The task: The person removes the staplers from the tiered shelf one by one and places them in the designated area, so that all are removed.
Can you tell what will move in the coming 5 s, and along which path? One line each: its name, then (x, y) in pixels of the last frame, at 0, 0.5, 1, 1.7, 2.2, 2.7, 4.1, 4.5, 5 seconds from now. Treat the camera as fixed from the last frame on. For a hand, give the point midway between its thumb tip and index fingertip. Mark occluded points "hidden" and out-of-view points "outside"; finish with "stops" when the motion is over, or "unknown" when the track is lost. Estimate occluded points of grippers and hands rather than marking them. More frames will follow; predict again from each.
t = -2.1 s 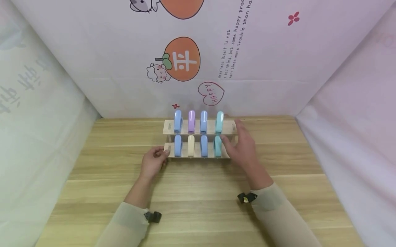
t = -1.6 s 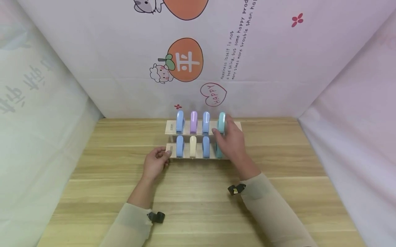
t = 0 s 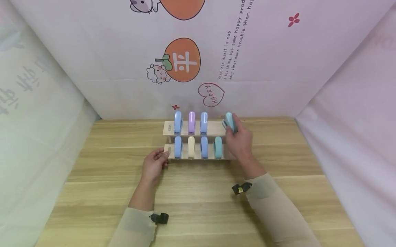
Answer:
mint green stapler: (230, 123) (239, 123) (247, 124) (250, 128) (251, 132) (253, 135) (251, 136) stops
right hand: (235, 120) (244, 120) (251, 122) (255, 126) (256, 130) (258, 134) (258, 133) (260, 129) (256, 123)

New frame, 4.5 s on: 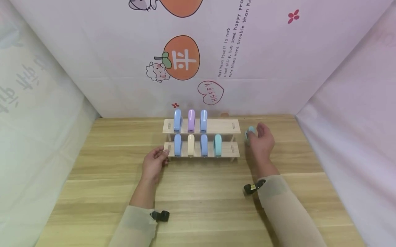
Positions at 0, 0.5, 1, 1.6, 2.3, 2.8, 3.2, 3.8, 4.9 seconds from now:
blue stapler: (204, 121) (204, 121) (204, 121) (204, 121) (204, 121) (204, 121) (204, 121) (206, 120) (217, 121)
right hand: (260, 127) (256, 121) (248, 118) (237, 117) (224, 118) (214, 120) (208, 121) (210, 119) (223, 121)

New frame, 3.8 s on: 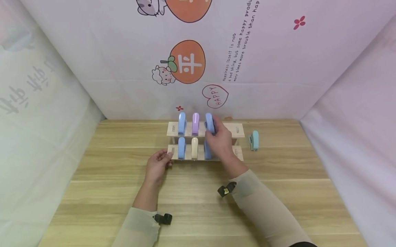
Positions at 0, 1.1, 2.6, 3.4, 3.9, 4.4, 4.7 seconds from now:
blue stapler: (210, 123) (221, 125) (246, 127) (257, 130) (264, 132) (267, 133) (267, 135)
right hand: (214, 123) (227, 125) (252, 128) (262, 131) (269, 133) (272, 134) (273, 136)

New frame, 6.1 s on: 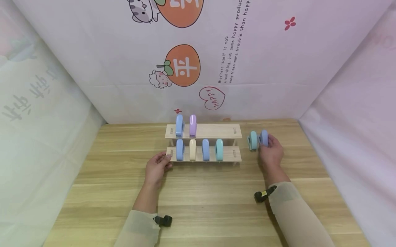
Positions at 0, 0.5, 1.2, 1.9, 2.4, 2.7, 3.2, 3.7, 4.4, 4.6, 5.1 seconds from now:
right hand: (270, 140) (271, 138) (268, 132) (252, 128) (240, 126) (234, 125) (224, 125) (216, 125) (202, 127) (200, 126) (195, 125)

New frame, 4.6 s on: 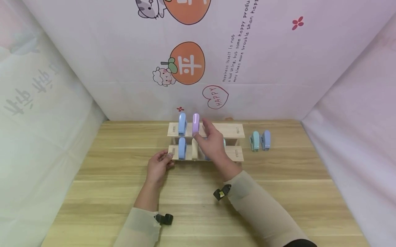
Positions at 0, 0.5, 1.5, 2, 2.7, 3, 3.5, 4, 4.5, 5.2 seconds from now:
purple stapler: (196, 123) (196, 123) (195, 123) (198, 123) (209, 123) (213, 123) (219, 123) (223, 123) (226, 124) (232, 125)
right hand: (203, 125) (198, 124) (199, 123) (204, 123) (215, 123) (219, 122) (224, 123) (227, 122) (232, 124) (238, 125)

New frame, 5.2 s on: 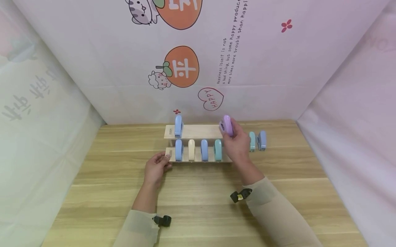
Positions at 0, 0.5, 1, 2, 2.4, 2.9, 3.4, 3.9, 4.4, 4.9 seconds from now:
purple stapler: (227, 126) (232, 126) (236, 127) (247, 129) (251, 131) (258, 132) (264, 133) (271, 134) (274, 136) (274, 137)
right hand: (233, 126) (237, 126) (242, 127) (251, 128) (255, 130) (263, 132) (269, 133) (276, 134) (279, 136) (278, 137)

